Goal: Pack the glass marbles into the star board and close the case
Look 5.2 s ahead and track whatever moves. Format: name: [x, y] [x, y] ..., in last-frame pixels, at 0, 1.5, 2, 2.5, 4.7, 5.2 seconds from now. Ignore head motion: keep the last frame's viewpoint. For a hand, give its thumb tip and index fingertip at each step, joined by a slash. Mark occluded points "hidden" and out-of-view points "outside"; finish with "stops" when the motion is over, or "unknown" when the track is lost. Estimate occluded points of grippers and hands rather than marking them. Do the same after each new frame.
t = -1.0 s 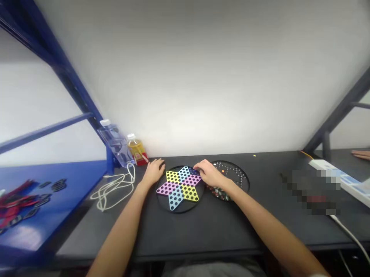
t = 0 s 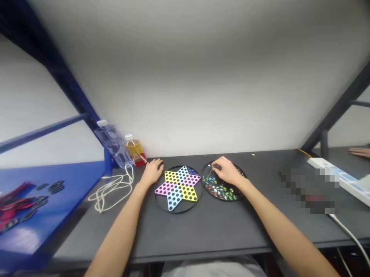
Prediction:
right hand: [214, 168]/[212, 166] [211, 164]/[211, 168] [207, 178]/[206, 178] [212, 165]/[216, 171] [235, 164]/[242, 174] [232, 189]/[232, 190]

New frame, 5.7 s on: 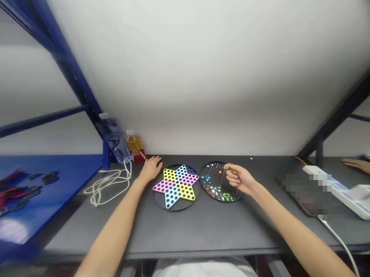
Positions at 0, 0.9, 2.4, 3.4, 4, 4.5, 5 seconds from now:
handful of yellow glass marbles: [230, 171] [194, 186] [200, 186] stops
right hand: [229, 165]/[227, 170] [193, 163]/[194, 175] [206, 180]/[200, 182] [214, 169]/[213, 168] [208, 172]/[208, 175] [207, 165]/[210, 170] [209, 164]/[209, 170]

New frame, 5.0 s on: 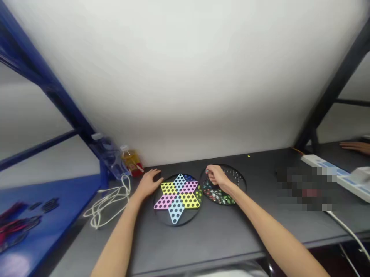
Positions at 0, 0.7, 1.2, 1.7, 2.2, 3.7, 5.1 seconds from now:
handful of yellow glass marbles: [198, 193] [198, 193] [198, 193] [198, 193] [198, 193] [190, 179] [184, 177]
left hand: [163, 179]/[161, 171] [162, 179]/[160, 171] [162, 178]/[161, 171] [163, 178]/[161, 171] [163, 178]/[161, 171] [157, 195]/[161, 184] [163, 172]/[165, 174]
right hand: [206, 168]/[207, 175] [203, 181]/[210, 182] [209, 164]/[213, 176] unknown

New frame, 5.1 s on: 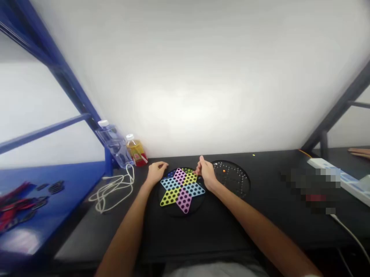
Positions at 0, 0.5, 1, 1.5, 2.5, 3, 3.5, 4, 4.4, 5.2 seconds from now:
handful of green glass marbles: hidden hidden hidden [232, 196] [232, 196] [233, 195] [238, 189] [244, 182] hidden hidden
right hand: [201, 157]/[200, 167] [203, 157]/[200, 167] [200, 160]/[199, 168] [220, 165]/[219, 169] [226, 170]/[223, 173] [233, 192]/[235, 194] [235, 175]/[238, 181] [240, 176]/[240, 183] [230, 189]/[235, 191] [231, 181]/[243, 189]

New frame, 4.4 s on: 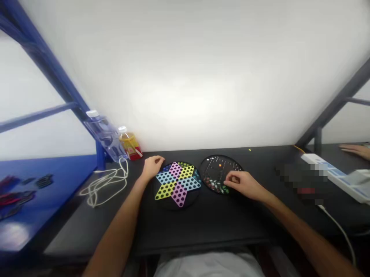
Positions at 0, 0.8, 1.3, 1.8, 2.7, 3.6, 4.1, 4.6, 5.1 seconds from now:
handful of yellow glass marbles: [183, 165] [183, 165] [183, 165] [183, 165] [183, 165] [167, 166] stops
handful of teal glass marbles: [196, 174] [196, 174] [196, 174] [196, 174] [196, 174] [186, 167] stops
handful of green glass marbles: hidden hidden [236, 172] [238, 168] [241, 161] [231, 168] [213, 173] [194, 178] [194, 178]
left hand: [163, 159]/[165, 160] [163, 159]/[165, 160] [163, 159]/[165, 160] [163, 159]/[165, 161] [168, 161]/[166, 162] [155, 173]/[158, 165] [155, 163]/[154, 164] stops
right hand: [225, 183]/[230, 185] [226, 175]/[238, 183] [234, 170]/[233, 175] [221, 183]/[227, 189] [239, 154]/[237, 156] [229, 156]/[235, 167] [196, 152]/[203, 163] [189, 155]/[193, 168] [191, 156]/[191, 166]

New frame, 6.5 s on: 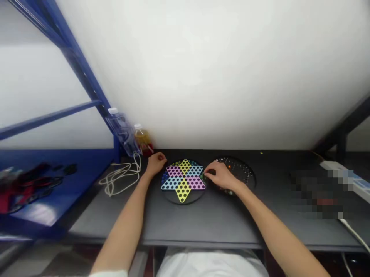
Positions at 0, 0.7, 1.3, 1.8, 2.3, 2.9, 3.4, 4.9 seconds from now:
handful of yellow glass marbles: [177, 164] [177, 164] [174, 165] [170, 170] stops
handful of teal glass marbles: [194, 164] [194, 164] [192, 162] [187, 162] stops
handful of green glass marbles: [203, 178] [203, 178] [204, 172] [203, 168] stops
handful of white glass marbles: hidden hidden [224, 183] [236, 168] hidden hidden [228, 169] [232, 168]
left hand: [166, 160]/[166, 160] [172, 159]/[171, 159] [172, 164]/[173, 160] [172, 165]/[169, 161] [170, 158]/[169, 161] stops
right hand: [207, 174]/[205, 175] [221, 165]/[216, 165] [229, 187]/[226, 182] [234, 159]/[232, 168] [225, 177]/[227, 179] [222, 176]/[226, 176] [227, 166]/[230, 173] [230, 161]/[234, 170]

